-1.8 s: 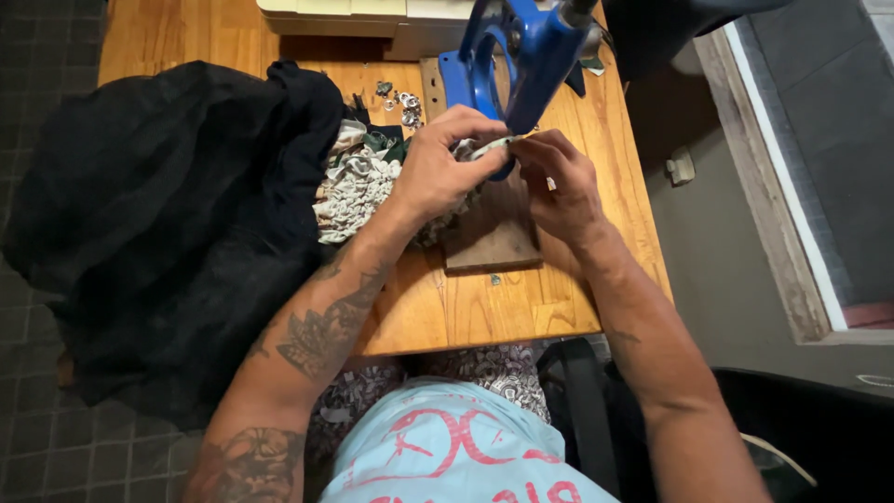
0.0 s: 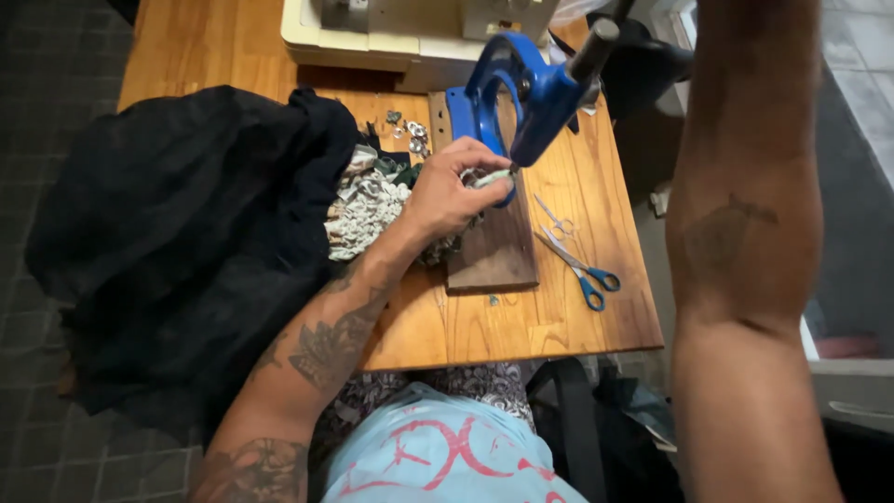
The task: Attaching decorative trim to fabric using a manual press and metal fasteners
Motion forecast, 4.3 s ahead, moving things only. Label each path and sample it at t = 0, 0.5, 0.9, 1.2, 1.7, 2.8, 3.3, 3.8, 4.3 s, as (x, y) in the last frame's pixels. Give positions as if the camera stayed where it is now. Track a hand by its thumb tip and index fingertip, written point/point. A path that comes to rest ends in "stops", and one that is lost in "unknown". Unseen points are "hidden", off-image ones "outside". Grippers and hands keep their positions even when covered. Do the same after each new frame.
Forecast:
green and white ruffled fabric trim: (384, 203) (382, 202) (384, 205) (383, 208) (388, 207) (379, 209) (372, 208) (409, 157) (373, 230)
metal lever handle of the blue press: hidden hidden hidden (677, 82) (722, 149) hidden outside hidden hidden
left hand: (507, 190)/(507, 167) (507, 184)/(506, 161) (508, 185)/(509, 169) (509, 197)/(510, 166) (511, 199)/(511, 163) (504, 198)/(504, 169) (502, 190)/(506, 168) (402, 103)/(414, 114) (352, 208)/(363, 209)

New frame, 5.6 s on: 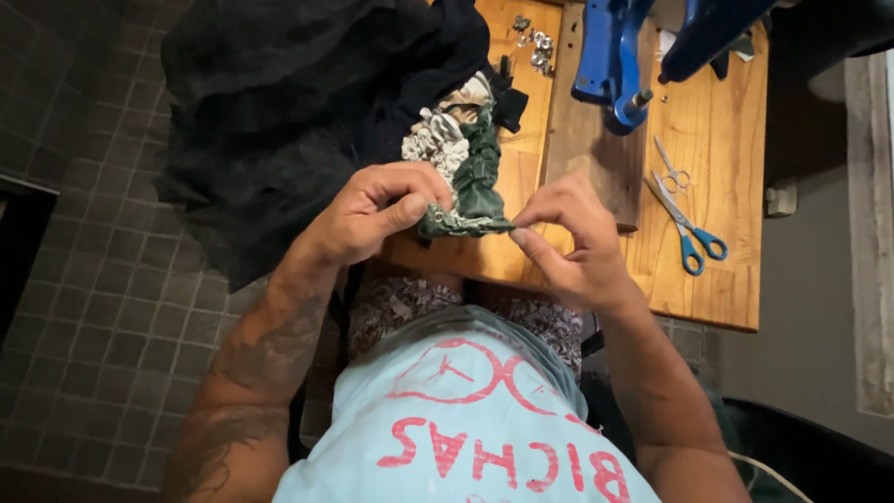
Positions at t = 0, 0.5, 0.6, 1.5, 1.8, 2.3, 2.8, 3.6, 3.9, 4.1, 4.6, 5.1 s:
green and white ruffled fabric trim: (458, 161) (449, 169) (446, 171) (445, 172) (444, 172) (445, 166) (452, 168) (447, 166) (442, 166) (442, 168) (441, 177) (443, 176)
left hand: (428, 199)/(432, 226) (437, 228)/(418, 236) (422, 223)/(414, 234) (436, 224)/(411, 230) (432, 219)/(403, 226) (442, 234)/(437, 238) (444, 231)/(445, 240) (433, 238)/(429, 237) (426, 241)/(423, 238) (428, 244)/(426, 242) (421, 242)/(424, 243) (424, 244)/(423, 250)
right hand: (511, 233)/(513, 226) (508, 258)/(513, 254) (504, 262)/(508, 259) (472, 257)/(487, 242) (482, 246)/(486, 240) (488, 243)/(492, 253) (502, 236)/(507, 247) (475, 239)/(480, 231) (463, 251)/(468, 234) (464, 248)/(470, 233) (470, 266)/(476, 255) (474, 252)/(480, 244)

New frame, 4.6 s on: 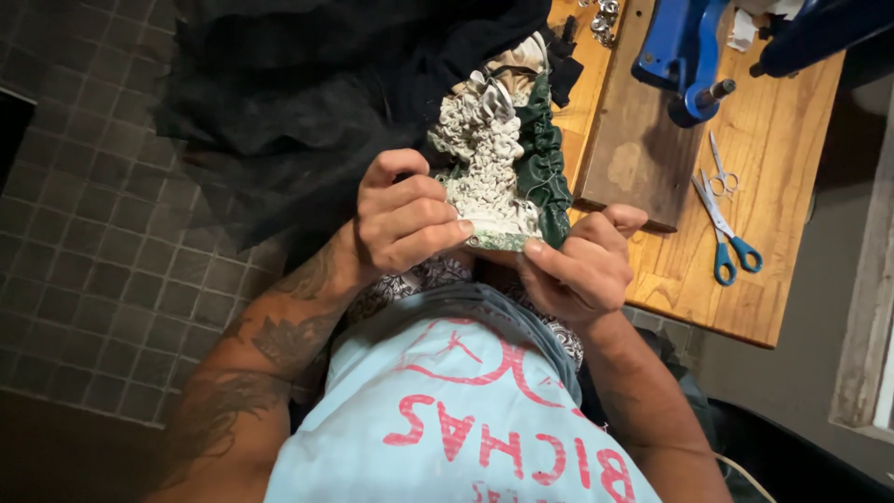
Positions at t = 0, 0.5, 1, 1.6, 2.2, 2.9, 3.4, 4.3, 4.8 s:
green and white ruffled fabric trim: (499, 156) (500, 155) (510, 138) (507, 133) (514, 143) (525, 128) (513, 130) stops
left hand: (472, 231)/(470, 229) (473, 232)/(467, 236) (503, 241)/(475, 245) (512, 218)/(482, 210) (509, 184)/(462, 183) (518, 177)/(477, 164) (532, 170)/(503, 144) (535, 170)/(538, 132) (531, 171)/(543, 133)
right hand: (515, 260)/(522, 248) (521, 244)/(529, 236) (524, 243)/(525, 232) (527, 222)/(531, 211) (617, 33)/(605, 49) (611, 32)/(607, 37) (584, 140)/(592, 140) (564, 172)/(570, 173) (564, 186)/(556, 181)

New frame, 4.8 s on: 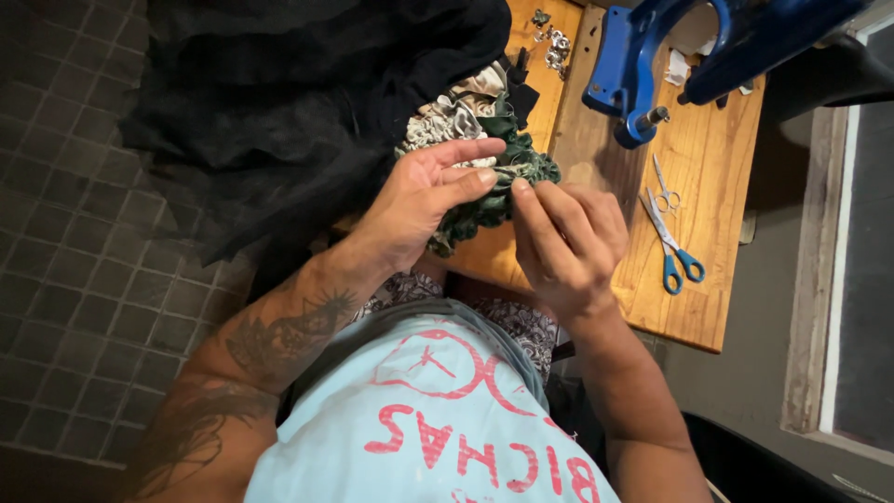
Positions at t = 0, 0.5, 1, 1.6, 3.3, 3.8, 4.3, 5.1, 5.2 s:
green and white ruffled fabric trim: (478, 147) (469, 135) (476, 153) (476, 147) (473, 151) (485, 142) (498, 128) (481, 129) (476, 126)
left hand: (492, 181)/(503, 148) (501, 189)/(493, 142) (473, 182)/(473, 153) (470, 182)/(471, 154) (466, 174)/(459, 145) (491, 187)/(486, 155) (517, 184)/(511, 157) (526, 192)/(519, 158) (527, 190)/(519, 159)
right hand: (520, 191)/(512, 186) (504, 180)/(514, 174) (545, 39)/(546, 38) (559, 23)/(557, 21) unknown

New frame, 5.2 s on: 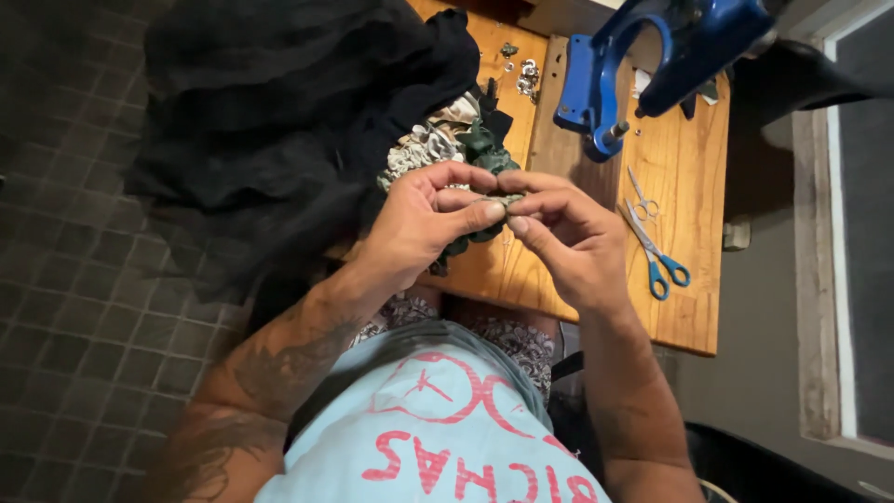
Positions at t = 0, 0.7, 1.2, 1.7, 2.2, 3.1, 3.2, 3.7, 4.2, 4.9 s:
green and white ruffled fabric trim: (450, 154) (445, 157) (449, 163) (446, 157) (444, 166) (446, 163) (446, 161) (465, 172) stops
small metal fastener: (507, 214) (515, 210) (527, 213) (501, 224) (495, 223) (495, 214) (496, 213) hidden hidden hidden
left hand: (504, 209)/(496, 181) (491, 228)/(498, 169) (486, 218)/(489, 210) (471, 213)/(473, 203) (465, 212)/(465, 210) (459, 214)/(466, 209) (463, 219)/(469, 213) (491, 255)/(492, 251) (496, 245)/(506, 237) (503, 229)/(498, 227)
right hand: (507, 218)/(510, 209) (517, 211)/(518, 202) (526, 214)/(533, 209) (495, 225)/(497, 217) (499, 229)/(501, 218) (497, 218)/(501, 204) (497, 220)/(502, 204) (520, 250)/(525, 243) (525, 260)/(522, 259) (521, 255)/(522, 252)

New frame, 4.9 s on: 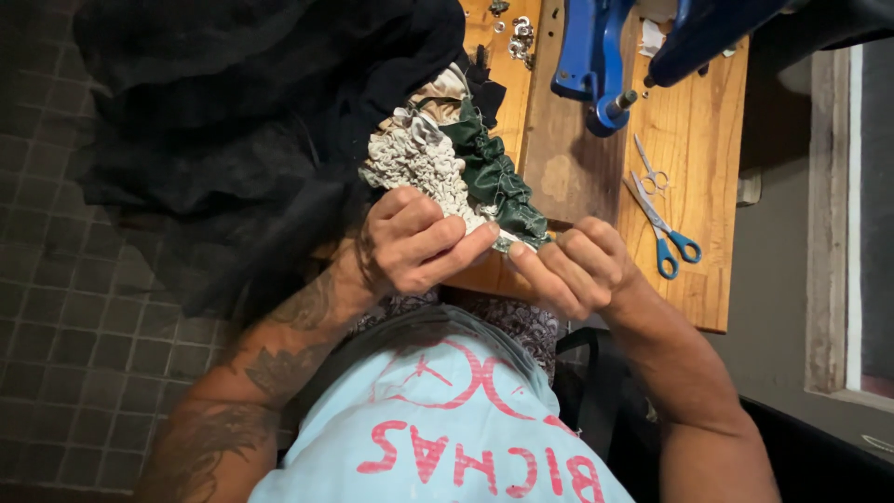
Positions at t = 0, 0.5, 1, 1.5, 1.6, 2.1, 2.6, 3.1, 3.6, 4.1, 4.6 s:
green and white ruffled fabric trim: (451, 168) (453, 169) (456, 166) (464, 138) (461, 133) (459, 134) (456, 139) (463, 140) (461, 141) (459, 148) (463, 153)
left hand: (494, 231)/(489, 227) (501, 225)/(498, 222) (499, 238)/(514, 232) (518, 226)/(532, 209) (526, 209)/(527, 197) (522, 184)/(515, 174) (529, 187)/(524, 175) (541, 185)/(541, 176) (536, 185)/(538, 176) (543, 239)/(562, 185) (530, 262)/(572, 195)
right hand: (517, 254)/(518, 249) (519, 248)/(522, 229) (527, 240)/(530, 235) (531, 218)/(528, 210) (529, 210)/(526, 202) (520, 189)/(525, 177) (522, 188)/(521, 180) (537, 194)/(538, 181) (536, 204)/(539, 184) (532, 204)/(555, 179) (544, 204)/(561, 185)

